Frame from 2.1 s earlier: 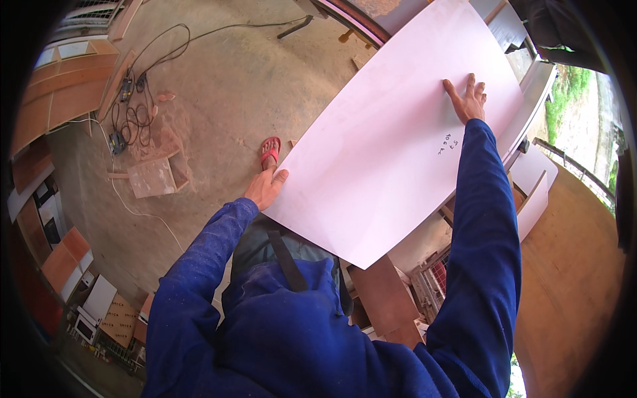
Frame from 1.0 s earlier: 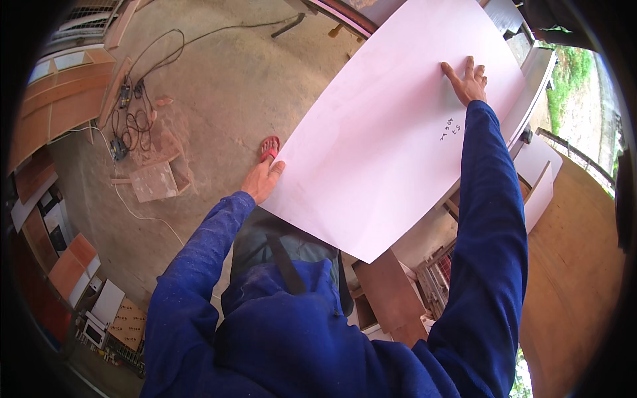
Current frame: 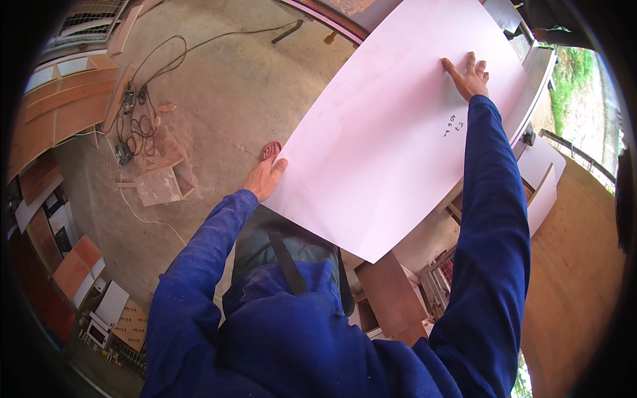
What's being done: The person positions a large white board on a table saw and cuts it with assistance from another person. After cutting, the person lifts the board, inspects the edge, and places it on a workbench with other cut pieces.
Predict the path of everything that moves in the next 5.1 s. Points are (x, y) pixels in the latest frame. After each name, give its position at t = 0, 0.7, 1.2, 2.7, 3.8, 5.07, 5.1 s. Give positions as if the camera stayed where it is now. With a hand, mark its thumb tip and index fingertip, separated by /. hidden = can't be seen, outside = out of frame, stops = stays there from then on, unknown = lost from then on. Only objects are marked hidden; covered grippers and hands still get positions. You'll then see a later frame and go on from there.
large white board: (402, 116) (406, 109) (407, 103) (413, 86) (417, 79) (423, 77) (423, 77)
left hand: (285, 160)/(275, 157) (287, 151)/(282, 148) (289, 145)/(282, 144) (295, 132)/(286, 138) (298, 123)/(292, 129) (307, 118)/(296, 128) (307, 118)/(296, 128)

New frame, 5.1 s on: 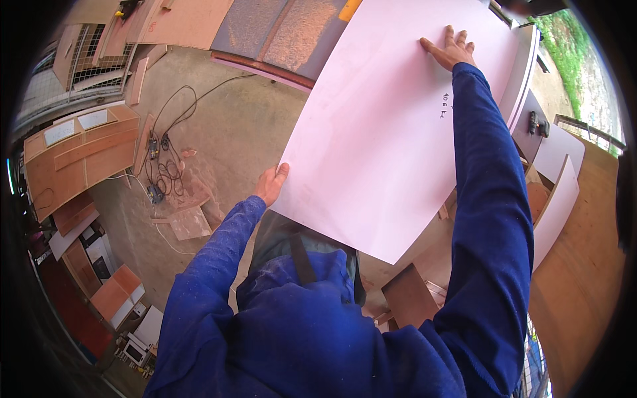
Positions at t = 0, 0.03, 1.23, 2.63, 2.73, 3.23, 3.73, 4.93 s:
large white board: (394, 97) (394, 96) (396, 84) (398, 76) (398, 75) (399, 73) (401, 68) (403, 63)
left hand: (286, 162)/(285, 168) (286, 162)/(285, 168) (287, 150)/(286, 156) (291, 139)/(289, 145) (291, 138)/(289, 144) (292, 134)/(290, 142) (293, 131)/(290, 139) (295, 124)/(293, 133)

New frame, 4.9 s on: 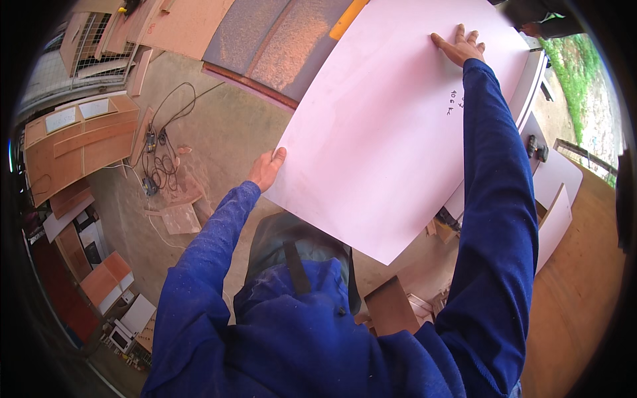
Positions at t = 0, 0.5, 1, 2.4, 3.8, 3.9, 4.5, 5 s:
large white board: (398, 90) (400, 87) (400, 84) (403, 76) (406, 69) stops
left hand: (282, 147)/(282, 153) (285, 143)/(282, 150) (286, 141)/(283, 149) (288, 132)/(285, 140) (291, 125)/(286, 135) stops

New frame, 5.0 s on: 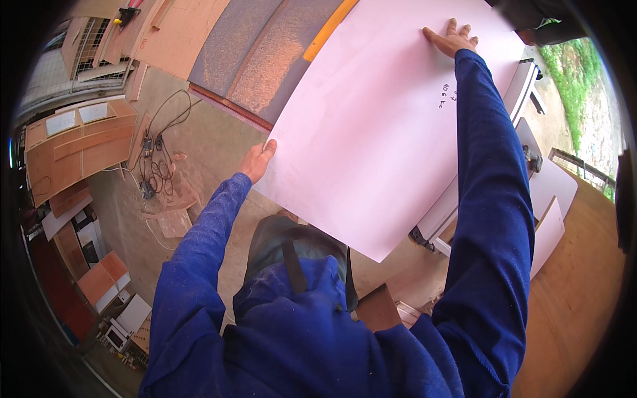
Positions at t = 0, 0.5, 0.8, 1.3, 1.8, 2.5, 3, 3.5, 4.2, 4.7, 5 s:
large white board: (390, 81) (391, 81) (389, 93) (387, 101) (385, 110) (388, 109) (391, 99) (395, 90) (395, 86) (399, 84) (401, 81)
left hand: (273, 139)/(271, 149) (276, 136)/(273, 141) (279, 130)/(275, 138) (250, 173)/(251, 180) (291, 196)/(295, 211) (287, 196)/(288, 211) (292, 195)/(293, 211) (296, 192)/(298, 207) (299, 189)/(300, 204) (301, 185)/(302, 201) (302, 183)/(304, 198)

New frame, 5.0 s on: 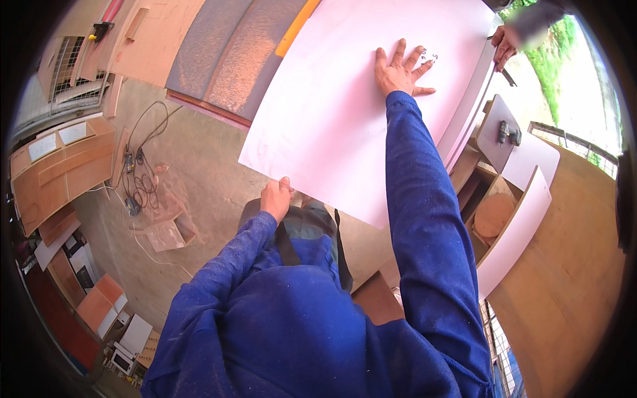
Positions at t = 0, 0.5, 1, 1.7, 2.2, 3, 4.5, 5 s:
large white board: (372, 69) (374, 66) (374, 62) (378, 71) (371, 85) hidden (385, 60) (387, 57)
left hand: (285, 177)/(288, 192) (286, 173)/(289, 187) (290, 170)/(291, 181) (290, 156)/(288, 170) (294, 174)/(296, 151) unknown

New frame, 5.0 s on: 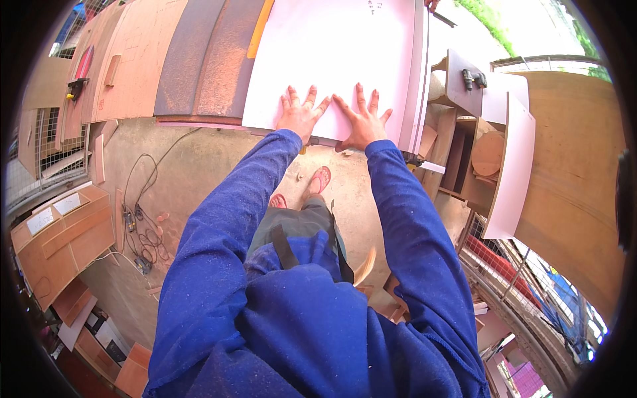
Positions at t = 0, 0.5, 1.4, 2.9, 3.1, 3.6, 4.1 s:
large white board: (338, 35) (339, 32) (339, 31) (339, 21) (339, 20) hidden hidden
left hand: (301, 134)/(332, 96) (304, 131)/(332, 92) (304, 129)/(334, 87) (307, 120)/(337, 72) (307, 118)/(337, 70) unknown

